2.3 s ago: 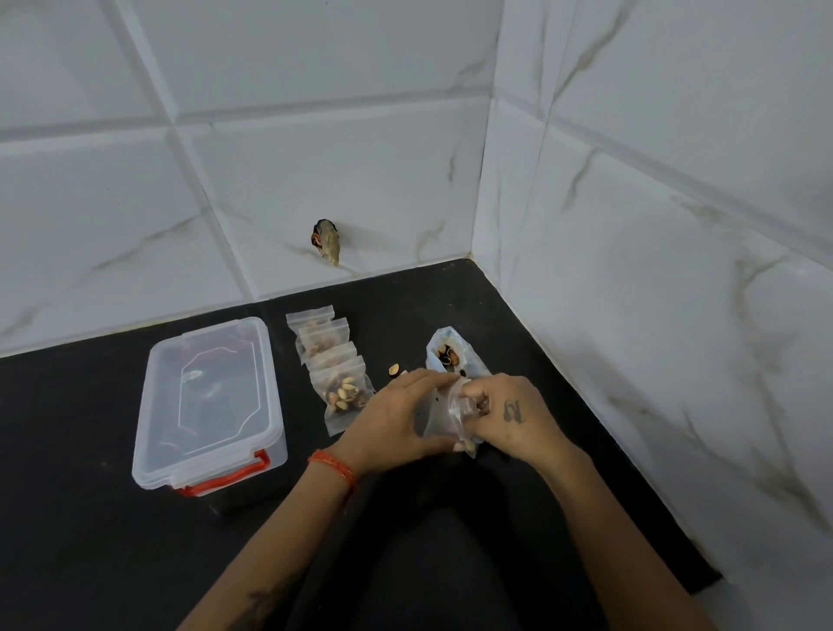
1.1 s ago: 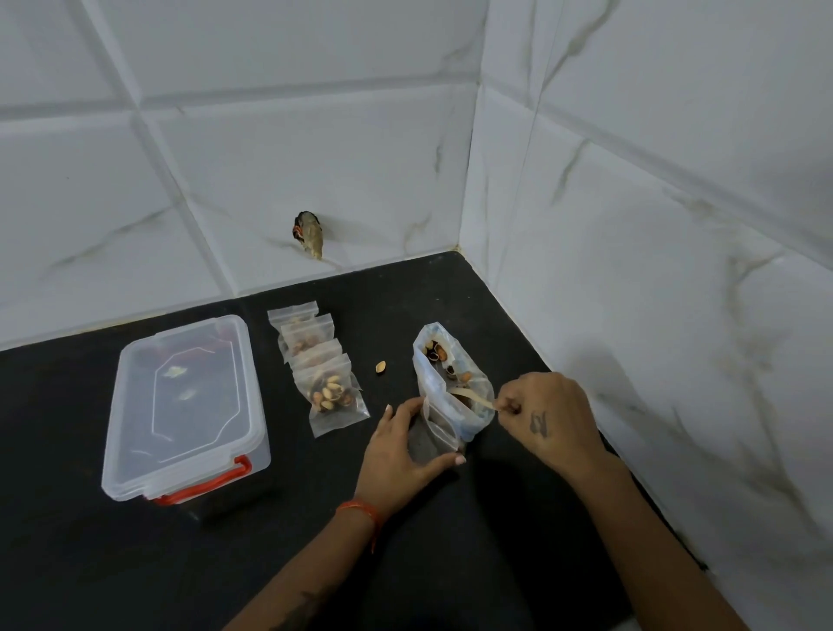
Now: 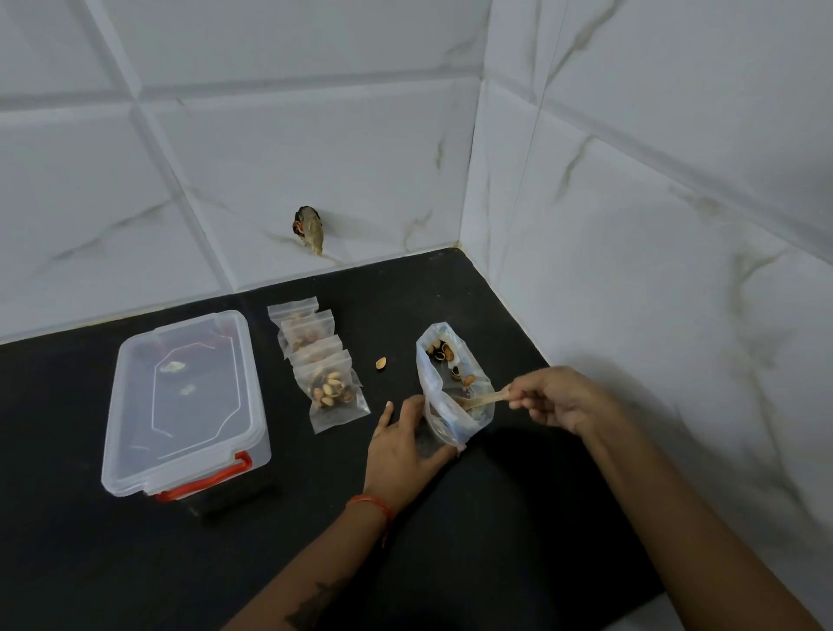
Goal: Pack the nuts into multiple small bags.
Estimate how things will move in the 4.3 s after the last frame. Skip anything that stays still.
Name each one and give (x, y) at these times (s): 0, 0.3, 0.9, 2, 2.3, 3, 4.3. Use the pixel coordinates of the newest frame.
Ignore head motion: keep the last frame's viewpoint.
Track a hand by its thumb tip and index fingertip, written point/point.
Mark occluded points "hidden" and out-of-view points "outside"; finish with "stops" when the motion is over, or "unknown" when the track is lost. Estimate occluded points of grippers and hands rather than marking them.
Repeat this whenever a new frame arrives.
small clear zip bag: (436, 425) (435, 425) (431, 418) (433, 407) (435, 412) (428, 416) (432, 430)
wooden spoon: (492, 398) (494, 406) (500, 398) (483, 399) (456, 403) (499, 372) (490, 405)
left hand: (459, 437)/(429, 391) (459, 439)/(433, 394) (458, 438)/(426, 382) (460, 420)/(426, 365) (458, 419)/(429, 365) (453, 427)/(425, 378) (464, 440)/(430, 380)
right hand: (510, 399)/(505, 396) (506, 409)/(502, 406) (526, 410)/(522, 405) (503, 403)/(497, 404) (464, 420)/(469, 418) (516, 377)/(512, 375) (504, 404)/(495, 405)

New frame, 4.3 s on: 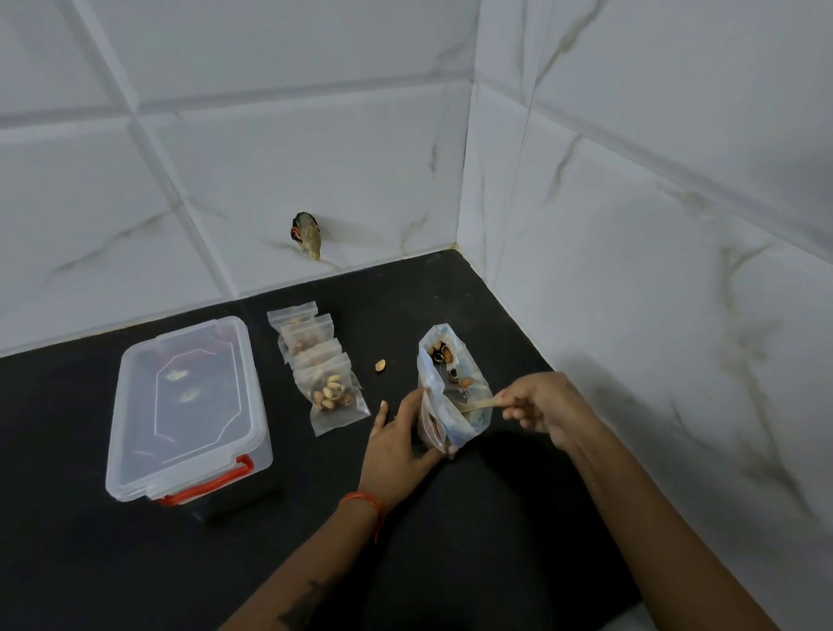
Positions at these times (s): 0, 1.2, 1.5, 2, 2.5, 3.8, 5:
wooden spoon: (488, 403) (495, 405) (475, 413) (449, 418) (480, 396) (494, 420) (476, 402)
right hand: (502, 402)/(493, 404) (527, 415)/(518, 411) (502, 415)/(495, 417) (455, 442)/(463, 444) (491, 400)/(491, 406) (512, 426)/(504, 421) (500, 400)/(493, 399)

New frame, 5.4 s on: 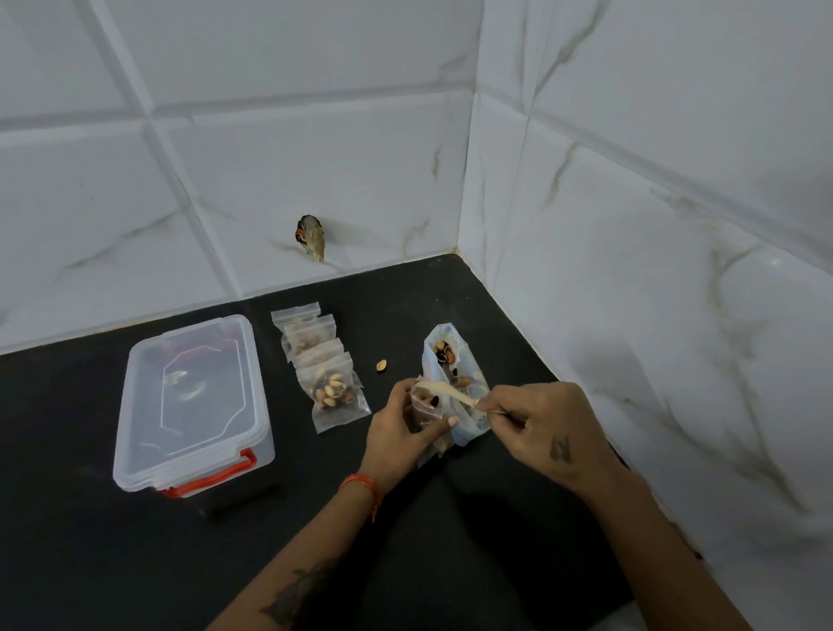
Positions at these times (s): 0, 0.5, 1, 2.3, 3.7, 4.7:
small clear zip bag: (427, 409) (426, 409) (426, 412) (424, 401) (386, 485) (378, 483)
wooden spoon: (461, 397) (494, 405) (488, 413) stops
left hand: (455, 420)/(429, 384) (453, 425)/(430, 382) (458, 426)/(432, 385) (400, 396)/(408, 391) (369, 458)/(377, 458) (357, 459)/(361, 466)
right hand: (482, 421)/(482, 419) (515, 425)/(511, 422) (495, 391)/(504, 381) (448, 378)/(443, 373) (383, 447)/(383, 449) (382, 463)/(390, 450)

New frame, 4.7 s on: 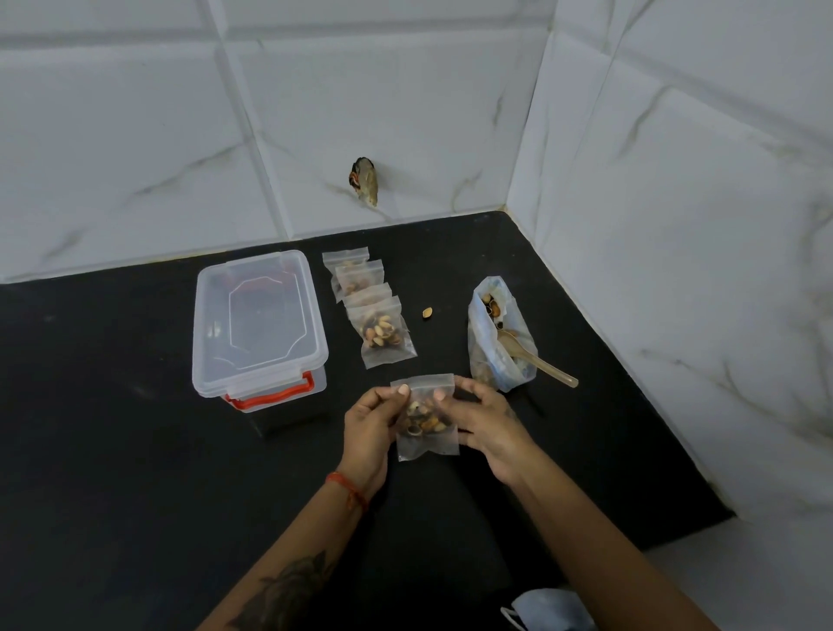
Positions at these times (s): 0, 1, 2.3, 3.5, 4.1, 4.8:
small clear zip bag: (424, 418) (409, 390) (390, 361) stops
wooden spoon: (538, 362) (538, 362) (538, 362) (538, 362) (538, 362) (519, 361)
left hand: (406, 393)/(411, 399) (393, 412)/(392, 368) (459, 388)/(454, 360) (490, 388)/(485, 350) stops
right hand: (432, 398)/(438, 388) (423, 388)/(423, 377) (428, 315)/(420, 308) (490, 333)/(483, 320) (497, 305)/(494, 306) (501, 319)/(491, 317)

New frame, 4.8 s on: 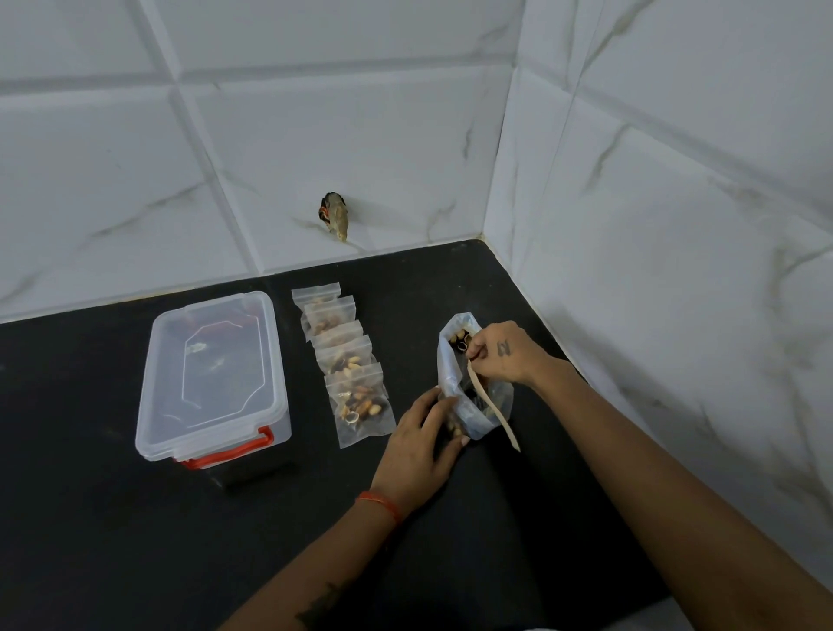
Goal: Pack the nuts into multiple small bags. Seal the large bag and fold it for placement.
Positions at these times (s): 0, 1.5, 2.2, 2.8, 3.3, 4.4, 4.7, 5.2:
large bluish plastic bag of nuts: (467, 381) (471, 372) (473, 375) (480, 376) (478, 379) (468, 404) (471, 419) (477, 438)
wooden spoon: (492, 405) (501, 391) (498, 389) (550, 385) hidden (550, 428) stops
left hand: (467, 435)/(458, 391) (488, 420)/(471, 381) (481, 422)/(469, 377) (474, 393)/(439, 358) (456, 385)/(453, 378) (444, 363)/(437, 363) (457, 366)/(448, 367) (457, 364)/(457, 374)
right hand: (474, 358)/(465, 355) (474, 329)/(469, 330) (499, 394)/(504, 384) (543, 400)/(555, 390) (491, 362)/(499, 363) (483, 366)/(482, 359) (478, 378)/(476, 361) (479, 363)/(471, 374)

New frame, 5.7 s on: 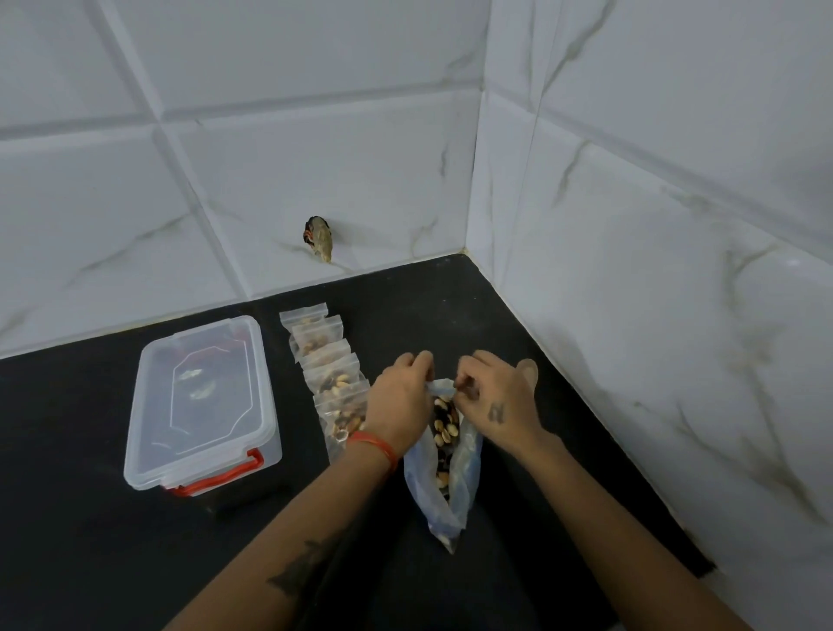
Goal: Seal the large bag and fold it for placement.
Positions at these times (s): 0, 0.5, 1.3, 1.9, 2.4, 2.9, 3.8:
large bluish plastic bag of nuts: (444, 459) (451, 456) (455, 445) (458, 449) (446, 437) (455, 433) (445, 415)
left hand: (428, 379)/(429, 375) (453, 388)/(449, 380) (446, 369)/(442, 366) (442, 383)/(432, 387) (441, 381)/(429, 380) (434, 441)/(434, 421) (450, 431)/(432, 403)
right hand: (453, 392)/(456, 387) (461, 388)/(463, 380) (469, 362)/(471, 364) (474, 396)/(482, 382) (469, 384)/(483, 363) (479, 410)/(485, 407) (473, 430)/(467, 426)

